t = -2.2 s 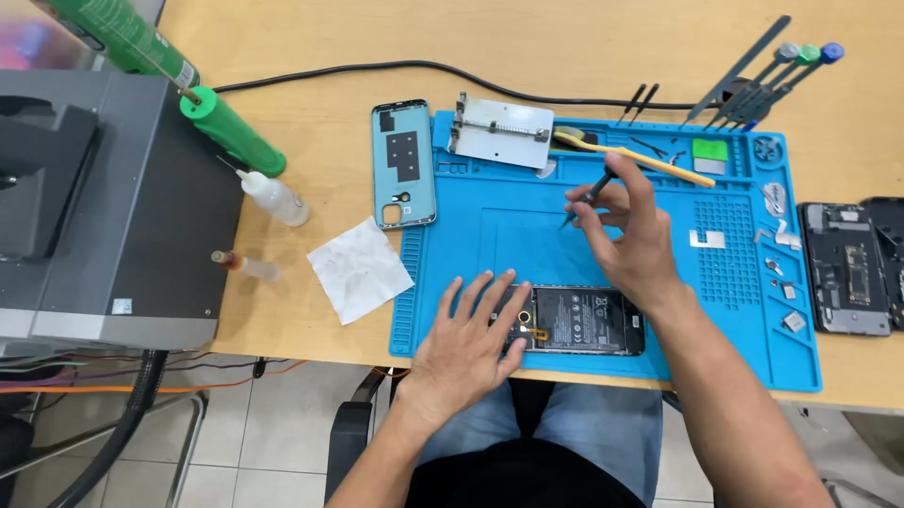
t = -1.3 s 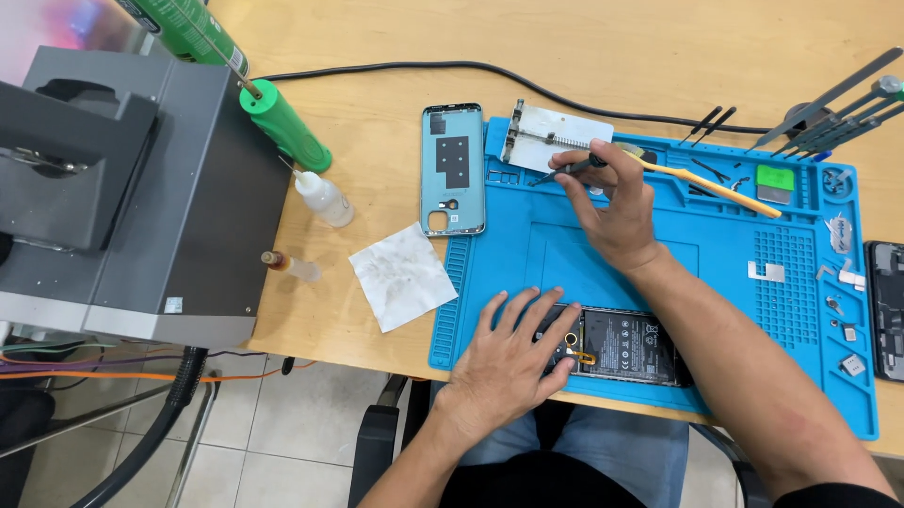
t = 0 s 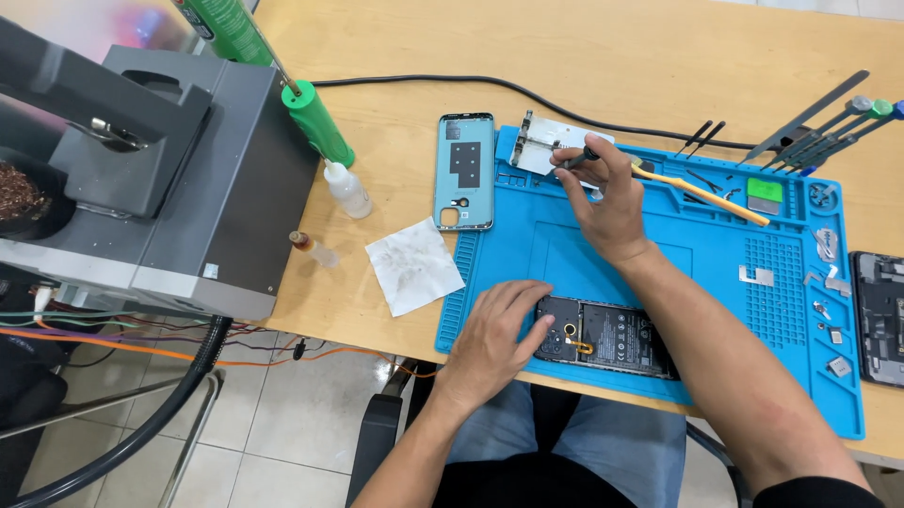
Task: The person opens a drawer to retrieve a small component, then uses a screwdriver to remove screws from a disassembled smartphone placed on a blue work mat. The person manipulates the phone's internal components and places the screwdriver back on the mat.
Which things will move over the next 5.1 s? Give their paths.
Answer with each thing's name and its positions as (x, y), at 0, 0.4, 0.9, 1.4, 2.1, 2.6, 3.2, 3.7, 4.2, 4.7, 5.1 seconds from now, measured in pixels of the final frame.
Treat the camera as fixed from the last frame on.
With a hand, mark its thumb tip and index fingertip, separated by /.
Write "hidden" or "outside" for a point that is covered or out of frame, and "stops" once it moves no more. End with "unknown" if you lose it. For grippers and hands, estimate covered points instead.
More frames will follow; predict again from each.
metal precision screwdriver with black cap: (576, 159) (579, 209) (647, 212) (599, 233) stops
silver circuit board clamp: (557, 147) (557, 147) (557, 147) (557, 147) (558, 147) (577, 132) (380, 431) (502, 476) (513, 478) (492, 496) (464, 496)
white desk drawer: hidden hidden hidden hidden (321, 347) (296, 352) (292, 350) (292, 350) (292, 350) (289, 368) (279, 403)
left hand: (550, 320)/(555, 287) (537, 250)/(530, 216) (507, 265)/(507, 267) (483, 303)/(490, 277) (356, 351)/(345, 350) (343, 379)/(331, 380) (329, 463)/(325, 410) (389, 403)/(376, 380) (417, 419)/(394, 386) (356, 420)/(351, 393) (321, 453)/(312, 447)
right hand: (562, 174)/(590, 135) (576, 214)/(622, 171) (638, 208)/(707, 166) (603, 246)/(597, 221) (561, 185)/(547, 105) (580, 168)/(598, 113) (401, 475)/(356, 382) outside/(474, 437) outside/(487, 440) outside/(472, 456) outside/(443, 460)

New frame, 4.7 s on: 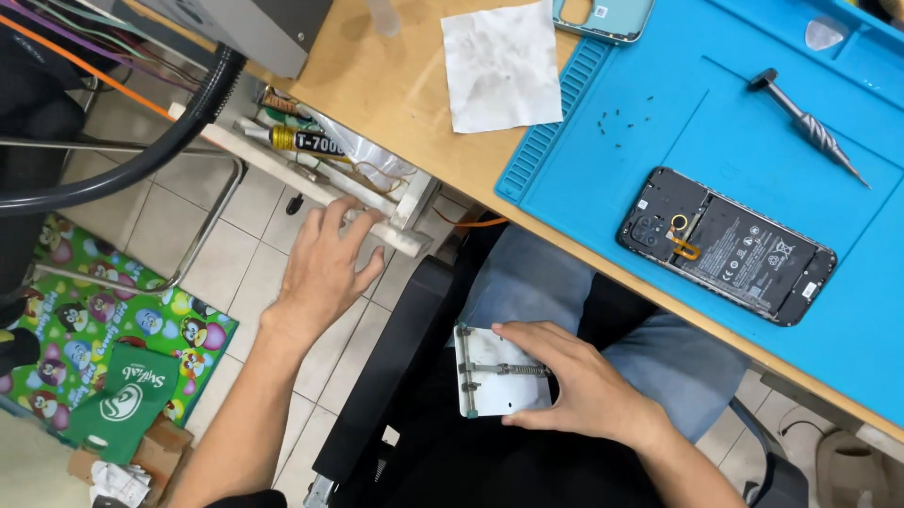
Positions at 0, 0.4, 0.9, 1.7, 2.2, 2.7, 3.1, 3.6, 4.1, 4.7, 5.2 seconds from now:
silver circuit board clamp: (504, 371) (472, 362) (484, 362) (301, 267) (338, 248) (335, 226) (335, 223) (342, 223) hidden hidden hidden
white desk drawer: (314, 167) (297, 202) (286, 207) (286, 207) (286, 207) (286, 207) (286, 207) (286, 207) (286, 207) (286, 207) (308, 173)
silvery plastic pouch: (364, 152) (364, 152) (251, 150) (214, 162) (193, 147) (192, 153) (166, 148) (181, 116) (181, 111) (267, 168) (267, 168)
T-7000 glue tube: (308, 141) (308, 141) (219, 206) (173, 197) (173, 197) (173, 197) (173, 197) (173, 197) (173, 197) hidden hidden
black packet with round bird logo: hidden (248, 153) (209, 160) (188, 123) (137, 108) (156, 115) (122, 115) (120, 125) (110, 123) (226, 178) (226, 178)
left hand: (377, 248)/(378, 217) (333, 269)/(324, 259) (282, 228)/(353, 189) (306, 201)/(302, 199) (294, 218)/(331, 181) (296, 210)/(300, 208) (286, 217)/(290, 210) (296, 203)/(293, 204) (270, 198)/(235, 118) (360, 266)/(314, 207) (377, 227)/(343, 183)
right hand: (504, 422)/(496, 326) (477, 411)/(464, 320) (483, 412)/(480, 319) (346, 299)/(284, 223) (379, 242)/(336, 219) (382, 219)/(342, 211) (372, 225)/(347, 212) (359, 195)/(342, 193) (366, 196)/(341, 195) (400, 255)/(385, 239) (474, 290)/(457, 265)

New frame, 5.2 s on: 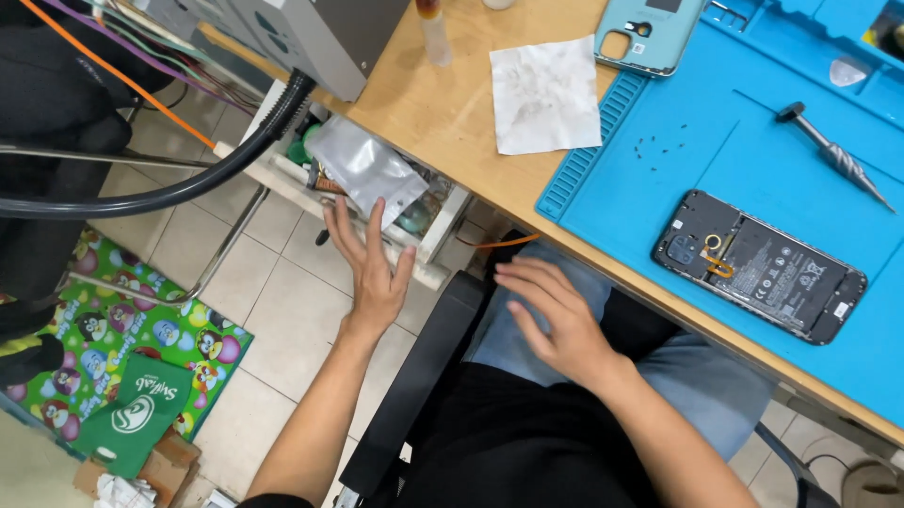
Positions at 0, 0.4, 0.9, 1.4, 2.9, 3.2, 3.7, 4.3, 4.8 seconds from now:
metal precision screwdriver with black cap: (835, 152) (835, 152) (835, 152) (835, 152) hidden outside outside outside outside
opened black smartphone with orange flex cable: (760, 267) (760, 267) (760, 267) (760, 267) (772, 251) (794, 238) stops
white desk drawer: (350, 190) (380, 157) hidden hidden hidden hidden hidden hidden hidden
left hand: (412, 243)/(382, 201) (418, 192)/(382, 148) (517, 177)/(524, 149) (559, 124)/(586, 66) (634, 165)/(632, 164) (623, 162)/(616, 182) (830, 343)/(821, 338) (852, 352)/(836, 351) (839, 315)/(822, 327)
right hand: (509, 304)/(494, 279) (588, 375)/(576, 360) outside/(894, 377) (879, 333)/outside (761, 295)/(835, 275) outside/(889, 253) outside outside outside

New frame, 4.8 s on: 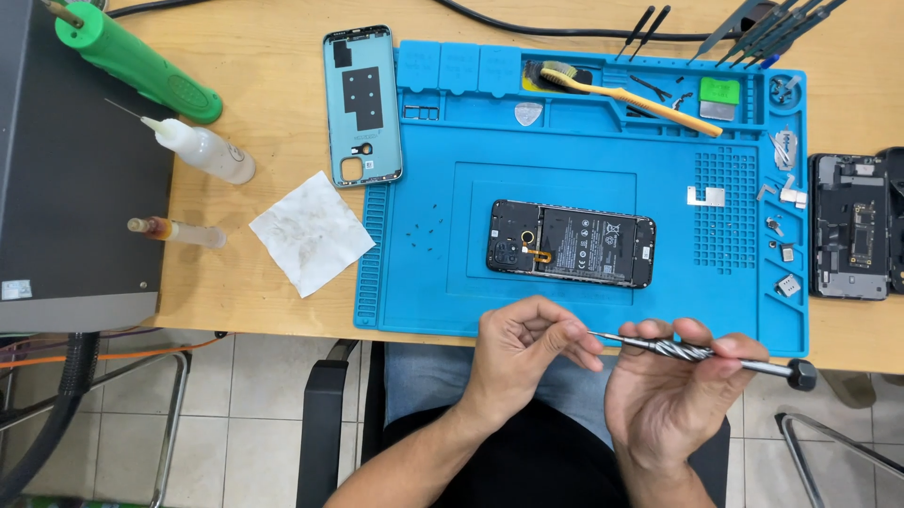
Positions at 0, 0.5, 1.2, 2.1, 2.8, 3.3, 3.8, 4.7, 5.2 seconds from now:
metal precision screwdriver with black cap: (702, 354) (683, 326) (759, 217) (646, 206) (657, 203) (658, 208) (657, 213) (593, 204) (573, 208)
left hand: (583, 324)/(583, 334) (589, 341)/(585, 324) (524, 293)/(516, 222) (520, 318)/(524, 265) (476, 302)/(446, 227) (474, 299)/(418, 217) (444, 274)/(391, 219) (529, 268)/(522, 220) (528, 263)/(520, 220)
right hand: (730, 363)/(718, 349) (721, 327)/(708, 313) (803, 204)/(869, 177) (640, 198)/(714, 183) (649, 194)/(718, 171) (651, 196)/(719, 177) (645, 204)/(713, 187) (576, 205)/(634, 185) (573, 225)/(612, 186)

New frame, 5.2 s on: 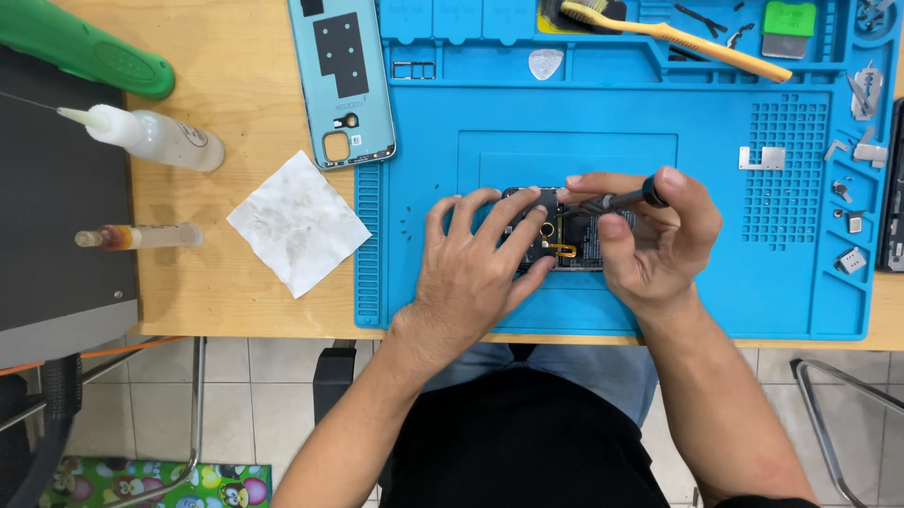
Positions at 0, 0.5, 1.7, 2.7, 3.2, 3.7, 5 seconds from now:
metal precision screwdriver with black cap: (607, 202) (587, 185) (615, 94) (629, 80) (625, 95) (621, 93) (608, 104)
opened black smartphone with orange flex cable: (588, 230) (594, 233) (597, 171) stops
left hand: (548, 256)/(539, 209) (541, 269)/(543, 219) (533, 201)/(550, 150) (541, 205)/(549, 153) (546, 204)/(551, 152) (551, 208)/(556, 153) (554, 212)/(553, 154)
right hand: (607, 224)/(662, 182) (571, 194)/(605, 123) (612, 127)/(645, 44) (610, 110)/(663, 40) (588, 129)/(659, 53) (601, 130)/(649, 42) (595, 146)/(634, 68)

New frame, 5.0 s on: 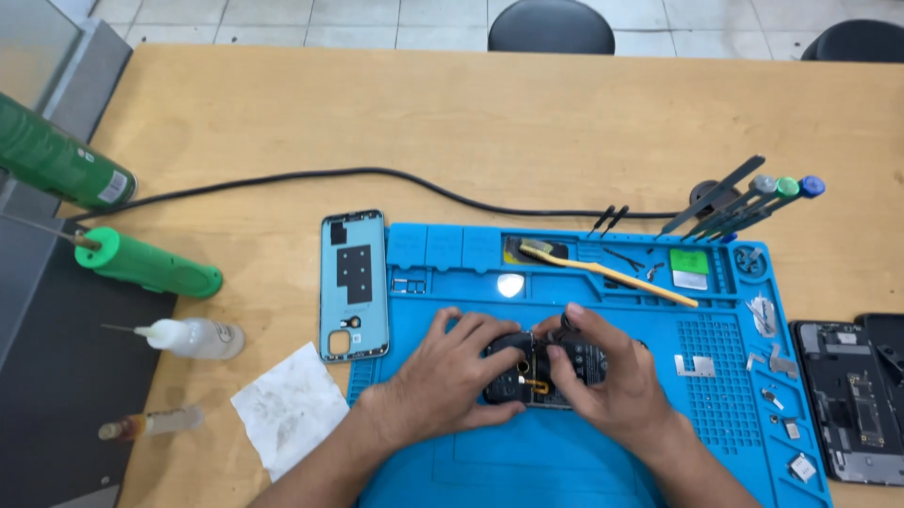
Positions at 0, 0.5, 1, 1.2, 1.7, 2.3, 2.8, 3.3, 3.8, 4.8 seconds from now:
left hand: (523, 409)/(520, 357) (521, 406)/(515, 364) (522, 402)/(516, 364) (521, 403)/(518, 363) (521, 402)/(518, 364) (520, 403)/(517, 365) (516, 407)/(517, 364) (510, 406)/(513, 357) (505, 407)/(505, 341) (506, 408)/(506, 341)
right hand: (552, 356)/(569, 310) (544, 353)/(580, 299) stops

